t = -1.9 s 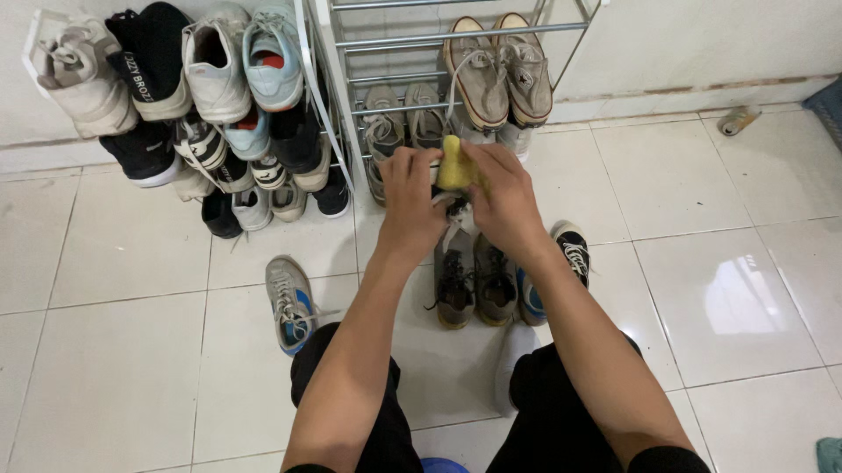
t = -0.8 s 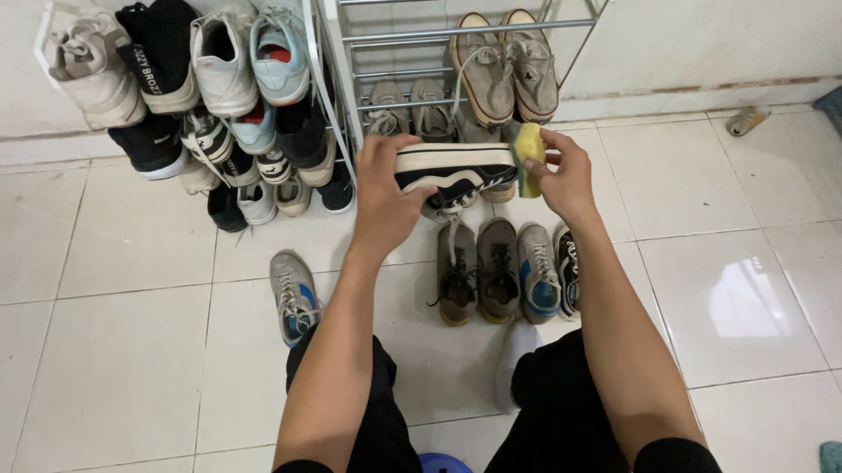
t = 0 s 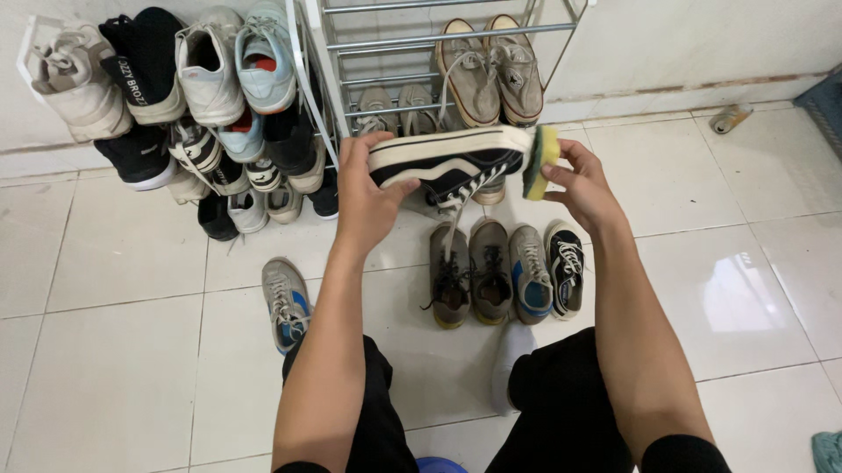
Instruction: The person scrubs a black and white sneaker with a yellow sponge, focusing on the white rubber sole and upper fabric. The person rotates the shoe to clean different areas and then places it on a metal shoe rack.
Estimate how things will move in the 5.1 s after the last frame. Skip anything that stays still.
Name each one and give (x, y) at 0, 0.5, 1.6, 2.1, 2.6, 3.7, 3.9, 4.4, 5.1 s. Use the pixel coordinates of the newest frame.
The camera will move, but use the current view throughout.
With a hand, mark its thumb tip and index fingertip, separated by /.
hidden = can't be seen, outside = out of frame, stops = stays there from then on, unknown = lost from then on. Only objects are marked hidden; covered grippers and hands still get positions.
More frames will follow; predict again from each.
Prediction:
yellow sponge with green scouring side: (541, 162) (548, 145) (470, 167) (519, 138) (540, 132) (426, 182) (480, 138) (429, 179) (428, 184)
left hand: (419, 180)/(393, 135) (427, 196)/(395, 151) (423, 180)/(412, 149) (425, 178)/(414, 149) (414, 174)/(397, 149) (403, 186)/(397, 158) (397, 183)/(389, 155) (411, 200)/(414, 158) (411, 202)/(414, 163)
right hand: (543, 166)/(543, 145) (536, 151)/(555, 124) (494, 189)/(491, 150) (523, 161)/(536, 127) (539, 148)/(554, 117) (458, 190)/(439, 165) (504, 148)/(499, 121) (458, 195)/(443, 163) (459, 195)/(441, 164)

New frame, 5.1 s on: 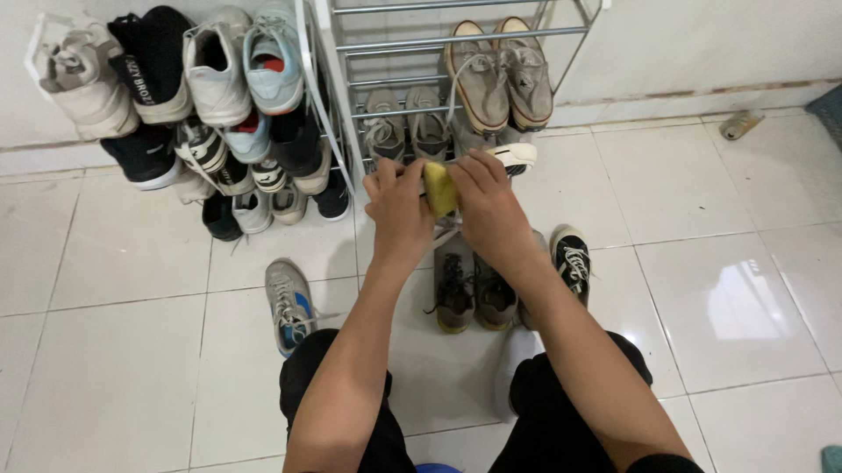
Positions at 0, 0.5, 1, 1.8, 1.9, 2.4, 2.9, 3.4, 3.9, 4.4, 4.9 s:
black and white sneaker: (451, 181) (464, 178) (440, 177) (447, 166) (455, 164) (451, 156) (441, 166) (441, 168) (440, 184) (451, 188) (445, 188)
yellow sponge with green scouring side: (439, 188) (576, 150) (519, 145) (478, 166) (459, 177) (494, 158) (550, 125) (489, 153) (464, 168) (534, 146) (523, 145)
left hand: (421, 205)/(425, 166) (428, 193)/(427, 157) (425, 181)/(412, 150) (424, 177)/(404, 157) (426, 179)/(412, 156) (425, 171)/(405, 155) (417, 179)/(395, 160) (423, 178)/(402, 157) (432, 191)/(415, 163) stops
right hand: (470, 199)/(454, 168) (574, 150)/(570, 138) (517, 164)/(529, 129) (507, 181)/(499, 149) (486, 189)/(472, 164) (521, 165)/(510, 138) (559, 150)/(563, 120) (514, 163)/(508, 142) (486, 190)/(485, 152) (534, 162)/(542, 136) (530, 167)/(534, 136)

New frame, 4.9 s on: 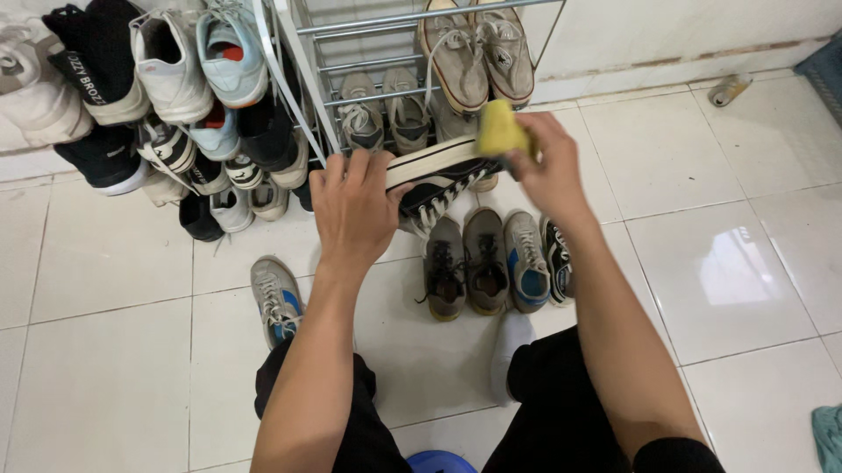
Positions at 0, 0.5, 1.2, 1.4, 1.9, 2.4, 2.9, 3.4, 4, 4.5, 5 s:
black and white sneaker: (421, 181) (427, 182) (430, 170) (436, 163) (433, 168) (422, 172) (418, 177) (422, 175) (437, 169) (429, 176) (426, 180)
yellow sponge with green scouring side: (501, 130) (442, 175) (437, 172) (445, 167) (433, 184) (499, 132) (519, 124) (450, 168) (440, 173) (487, 144) (526, 124)
right hand: (509, 153)/(511, 120) (467, 191)/(459, 156) (461, 190)/(453, 157) (471, 173)/(460, 145) (465, 193)/(444, 164) (510, 150)/(514, 124) (532, 148)/(539, 115) (480, 180)/(465, 153) (466, 186)/(457, 158) (497, 167)/(505, 130) (527, 139)/(536, 109)

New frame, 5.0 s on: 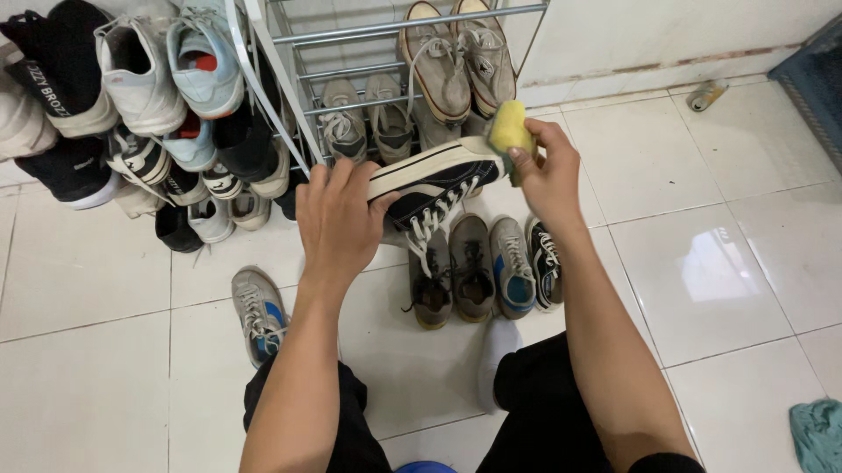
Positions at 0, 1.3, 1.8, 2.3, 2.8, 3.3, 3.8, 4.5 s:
black and white sneaker: (408, 191) (395, 175) (397, 177) (406, 170) (406, 189) (406, 204) (407, 203) (421, 172)
yellow sponge with green scouring side: (509, 131) (500, 129) (422, 180) (428, 182) (514, 133) (438, 176) (490, 155) (502, 138)
left hand: (396, 196)/(374, 169) (377, 183)/(354, 168) (383, 186)/(360, 165) (388, 181)/(363, 166) (398, 198)/(371, 170) (401, 203)/(380, 176) (386, 194)/(368, 176) (425, 185)/(418, 195)
right hand: (511, 146)/(519, 117) (508, 150)/(514, 120) (450, 193)/(438, 162) (448, 201)/(441, 173) (518, 153)/(524, 123) (462, 190)/(456, 161) (475, 174)/(507, 144) (491, 149)/(527, 127)

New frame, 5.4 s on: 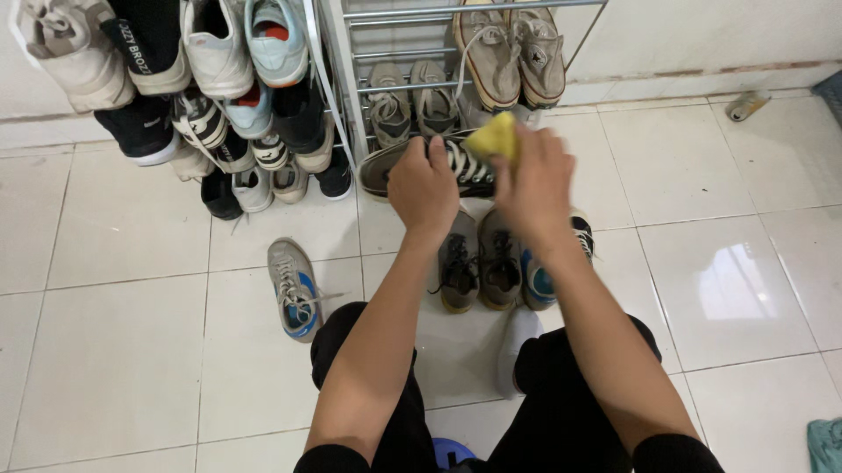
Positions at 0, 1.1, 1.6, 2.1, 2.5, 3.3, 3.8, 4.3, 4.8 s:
black and white sneaker: (445, 166) (453, 149) (452, 161) (452, 165) (446, 157) (445, 149) (454, 158) (444, 148) (444, 142)
yellow sponge with green scouring side: (493, 139) (527, 128) (504, 130) (471, 146) (527, 134) (529, 125) (483, 145) (473, 142) (538, 118)
left hand: (439, 135)/(432, 163) (455, 136)/(446, 163) (442, 136)/(436, 160) (446, 146)/(441, 166) (444, 140)/(435, 155) (439, 137)/(432, 154) (438, 139)/(436, 160) (444, 133)/(436, 151) (442, 129)/(439, 145)
right hand: (502, 160)/(521, 129) (526, 138)/(538, 111) (506, 152)/(511, 119) (472, 165)/(477, 137) (531, 147)/(537, 117) (532, 141)/(539, 114) (489, 164)/(489, 137) (482, 159)/(482, 134) (539, 127)/(545, 106)

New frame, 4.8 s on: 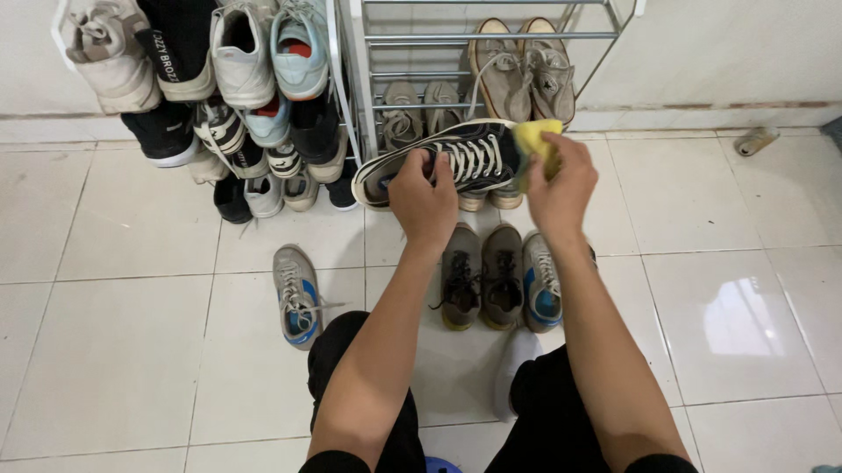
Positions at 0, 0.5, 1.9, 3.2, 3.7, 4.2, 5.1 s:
black and white sneaker: (445, 164) (456, 173) (476, 193) (468, 179) (451, 169) (458, 167) (468, 174)
yellow sponge with green scouring side: (537, 146) (505, 148) (505, 167) (477, 167) (521, 155) (534, 155) (565, 153)
left hand: (444, 152)/(440, 167) (458, 164)/(450, 177) (472, 175)/(463, 188) (446, 161)/(446, 173) (431, 160)/(428, 175) (437, 160)/(432, 174) (458, 167)/(450, 183)
right hand: (538, 155)/(544, 135) (513, 164)/(509, 140) (508, 178)/(509, 162) (480, 187)/(486, 167) (518, 167)/(527, 150) (532, 164)/(544, 144) (567, 159)/(574, 140)

